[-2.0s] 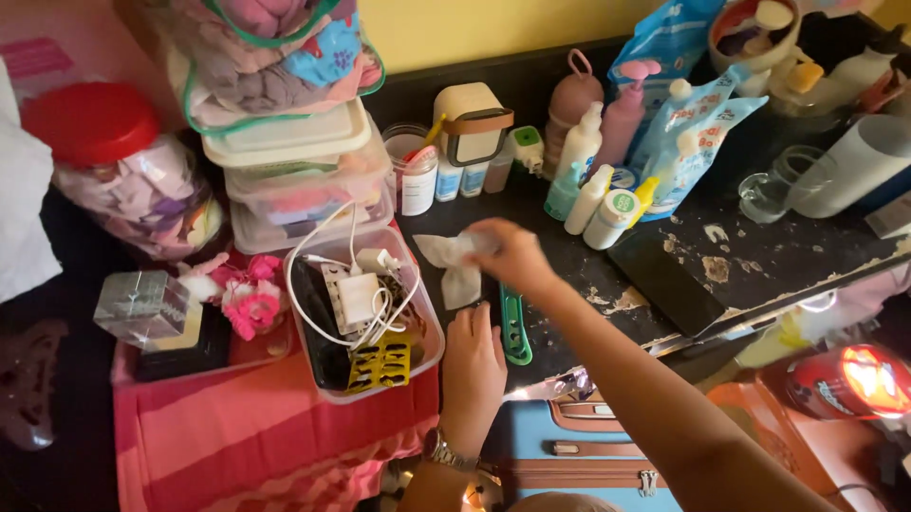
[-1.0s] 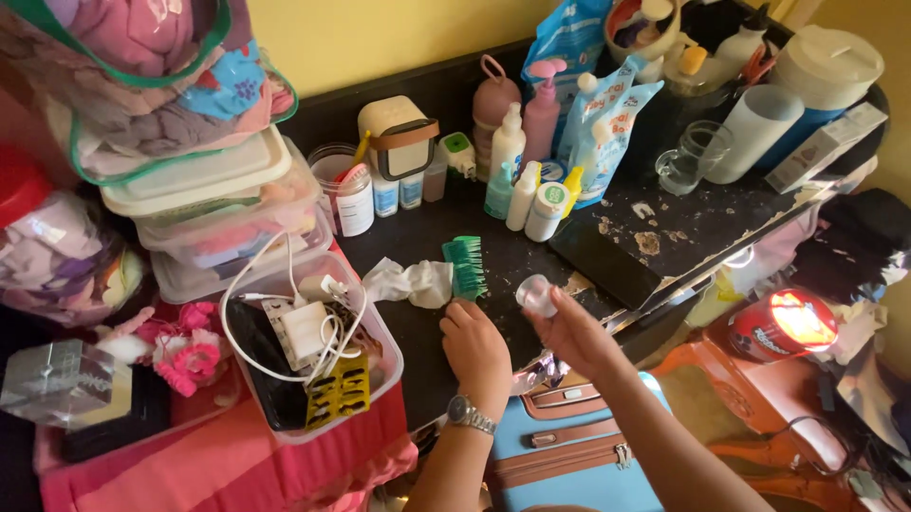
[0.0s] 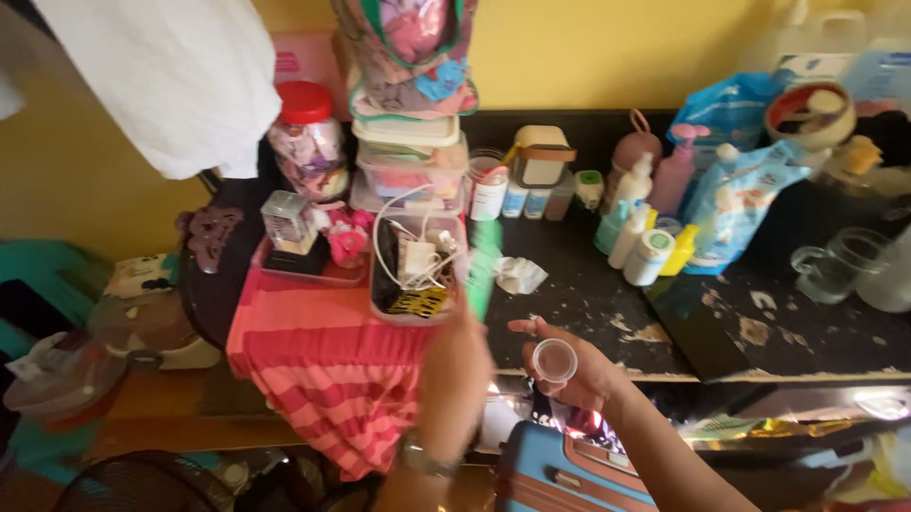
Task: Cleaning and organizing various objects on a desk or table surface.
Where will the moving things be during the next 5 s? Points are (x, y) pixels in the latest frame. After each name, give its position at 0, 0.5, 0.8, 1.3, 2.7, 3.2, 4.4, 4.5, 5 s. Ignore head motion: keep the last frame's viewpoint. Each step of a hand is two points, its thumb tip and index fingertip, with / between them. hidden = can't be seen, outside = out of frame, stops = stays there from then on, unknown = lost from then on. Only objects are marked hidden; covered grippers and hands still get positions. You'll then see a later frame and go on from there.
white wet wipe: (518, 274) (518, 274) (518, 274) hidden (543, 236) (510, 253) (483, 307) (483, 307) hidden
small clear plastic cup: (554, 361) (467, 367) (486, 347) (522, 306) (606, 334) (617, 318) outside outside outside
green comb: (483, 270) (401, 243) (461, 240) (518, 232) (509, 130) (509, 130) hidden hidden hidden
left hand: (472, 325)/(459, 288) (405, 274)/(388, 256) (427, 293)/(422, 279) (523, 229)/(512, 213) (583, 262)/(571, 232) (578, 275)/(562, 240) outside outside outside
right hand: (543, 320)/(518, 334) (459, 331)/(439, 327) (472, 298)/(450, 305) (514, 269)/(503, 267) (624, 305)/(605, 310) (626, 304)/(617, 299) outside outside outside

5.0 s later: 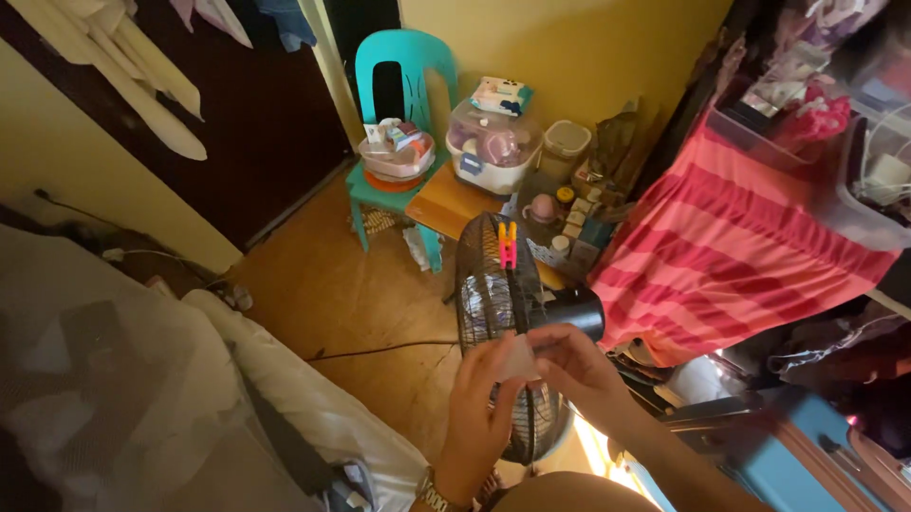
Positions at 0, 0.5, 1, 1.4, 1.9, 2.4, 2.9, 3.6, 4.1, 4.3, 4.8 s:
small clear plastic cup: (517, 360) (500, 293) (433, 229) (326, 175) (276, 182) (366, 182) hidden hidden hidden hidden hidden
left hand: (518, 379)/(508, 337) (490, 312)/(481, 276) (400, 225)/(388, 192) (279, 166)/(271, 145) (272, 184)/(266, 179) (361, 186)/(360, 185) (371, 177)/(366, 178) (372, 207)/(412, 217) (362, 271)/(427, 298) (389, 268)/(468, 295) (575, 310)/(630, 313)
right hand: (545, 367)/(534, 340) (518, 312)/(505, 308) (465, 265)/(463, 250) (368, 203)/(368, 206) (293, 186)/(295, 189) (373, 182)/(375, 185) (377, 184)/(384, 177) (367, 204)/(395, 210) (422, 314)/(456, 315) (461, 336)/(498, 337) (599, 348)/(641, 345)

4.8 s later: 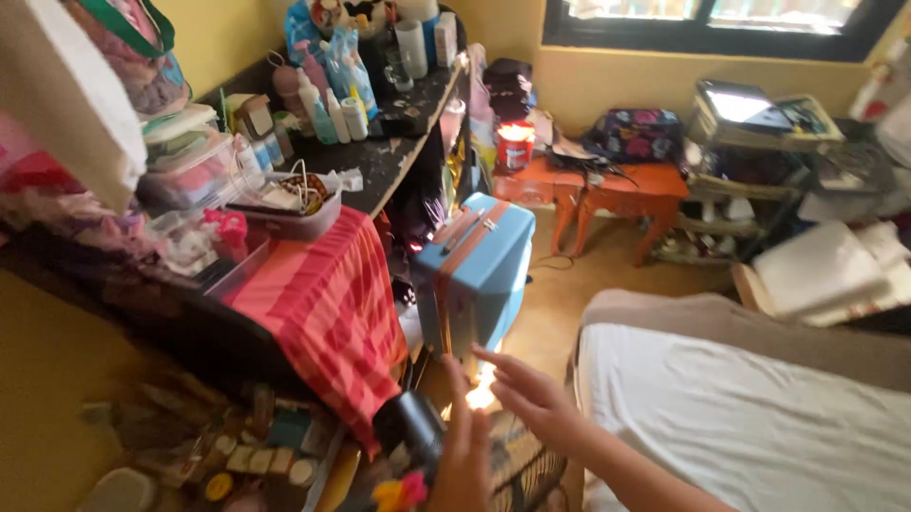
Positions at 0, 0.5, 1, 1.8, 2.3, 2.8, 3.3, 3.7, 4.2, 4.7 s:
white wet wipe: (343, 181) (343, 181) (343, 181) (336, 183) (371, 150) (404, 149) (435, 110) (450, 102) (451, 98) (453, 93)
black smartphone: hidden (423, 141) (423, 141) (423, 141) (423, 141) (428, 128) (499, 112) (490, 100) (443, 95) (427, 136)
left hand: (477, 412)/(450, 363) (489, 308)/(458, 294) (501, 200)/(462, 200) (360, 186)/(333, 184) (397, 165)/(379, 155) (419, 159)/(407, 156) (456, 115)/(441, 111) (473, 113)/(458, 102) (430, 123)/(415, 123) (405, 149)/(386, 161)
right hand: (495, 387)/(480, 352) (495, 303)/(472, 291) (502, 215)/(481, 203) (407, 170)/(394, 155) (408, 151)/(403, 122) (433, 132)/(440, 123) (496, 111)/(500, 110) (488, 103)/(493, 101) (443, 106)/(441, 94) (410, 127)/(389, 122)

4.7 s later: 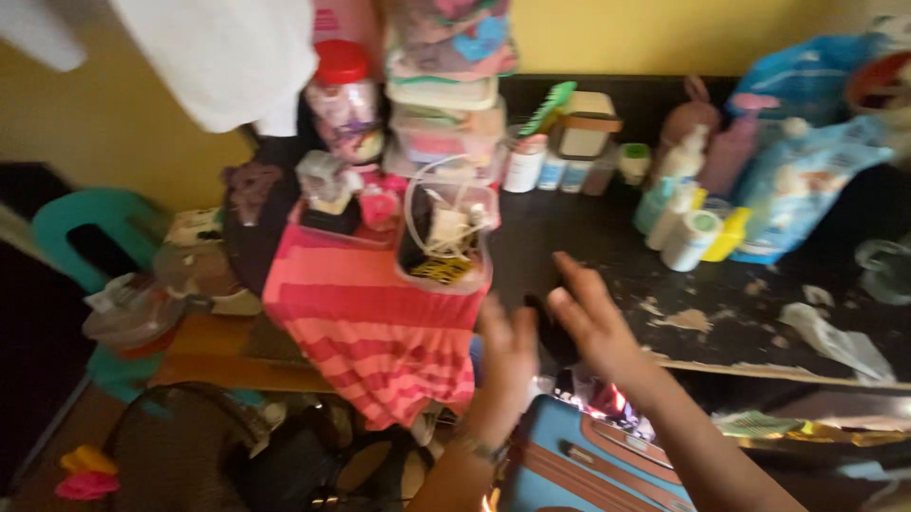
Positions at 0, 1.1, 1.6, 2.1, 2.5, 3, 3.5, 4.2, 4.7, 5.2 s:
white wet wipe: (837, 341) (837, 341) (675, 287) (547, 283) (558, 295) hidden hidden hidden hidden hidden
black smartphone: (552, 333) hidden (377, 243) (377, 243) (377, 243) hidden hidden hidden hidden hidden
blue suitcase with brown trim: (591, 466) (591, 466) (591, 466) (591, 466) (591, 466) (591, 466) (634, 500) outside outside outside
left hand: (524, 306)/(499, 286) (525, 290)/(510, 250) (651, 324)/(657, 281) (487, 333)/(481, 297) (497, 340)/(493, 305) (708, 470)/(731, 438) outside outside outside/(669, 494) outside
right hand: (558, 298)/(564, 260) (591, 322)/(592, 304) (685, 296)/(685, 281) (521, 320)/(512, 298) (521, 336)/(517, 307) (718, 466)/(712, 447) outside outside outside outside

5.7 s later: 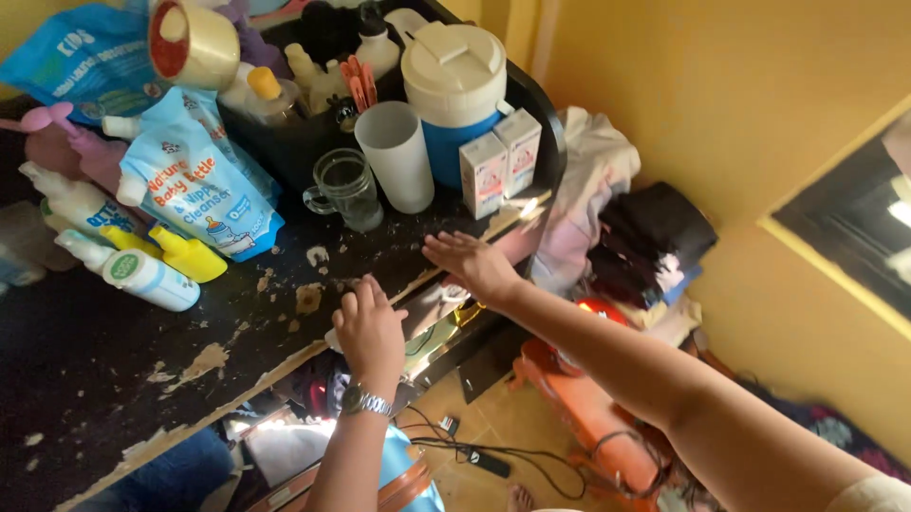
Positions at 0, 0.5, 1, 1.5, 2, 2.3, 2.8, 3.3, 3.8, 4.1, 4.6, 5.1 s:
white wet wipe: (335, 338) (340, 334) (380, 284) (380, 284) (380, 284) (380, 284) (380, 284) (380, 284) (446, 216) (425, 245) stops
small white milk carton: (484, 175) (484, 175) (484, 175) (486, 191) (281, 210) (278, 200) stops
small white milk carton: (518, 152) (518, 152) (518, 152) (536, 177) (440, 216) (379, 230) (306, 224) (296, 234) stops
black cabinet door panel: (488, 367) (488, 367) (488, 367) (488, 367) (488, 367) (488, 367) (488, 367) (488, 367) (488, 367) (488, 367) (523, 346) (509, 347)
left hand: (403, 309)/(369, 278) (402, 295)/(366, 271) (448, 234)/(421, 200) (491, 203)/(480, 183) (278, 208)/(247, 179) (257, 193)/(253, 166) (315, 247)/(283, 221) (317, 261)/(278, 242) (443, 225)/(433, 209) (503, 298)/(498, 278) (506, 366)/(505, 358) (507, 360)/(504, 353)
right hand: (445, 287)/(422, 247) (441, 271)/(427, 241) (522, 182)/(543, 118) (536, 187)/(553, 155) (435, 226)/(445, 168) (361, 241)/(363, 188) (280, 249)/(274, 193) (501, 238)/(500, 212) (520, 285)/(510, 271) (548, 325)/(536, 314) (548, 374)/(542, 366) (567, 391)/(559, 390)

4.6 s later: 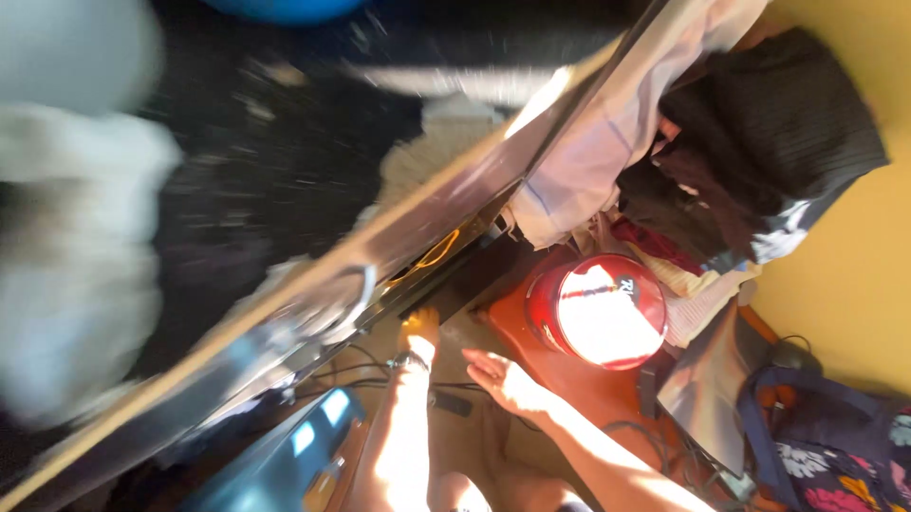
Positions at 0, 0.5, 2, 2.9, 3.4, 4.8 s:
black cabinet door panel: (455, 296) (435, 297) (384, 299) (375, 276) (354, 293) hidden
left hand: (429, 323)/(430, 310) (432, 314)/(430, 302) (311, 393)/(319, 386) (280, 355)/(288, 350) (288, 333)/(304, 326) (287, 357)/(282, 358)
right hand: (471, 374)/(466, 354) (489, 413)/(481, 402) (401, 291)/(399, 290) (392, 271)/(370, 266) (410, 221)/(355, 237) (348, 255)/(301, 265)

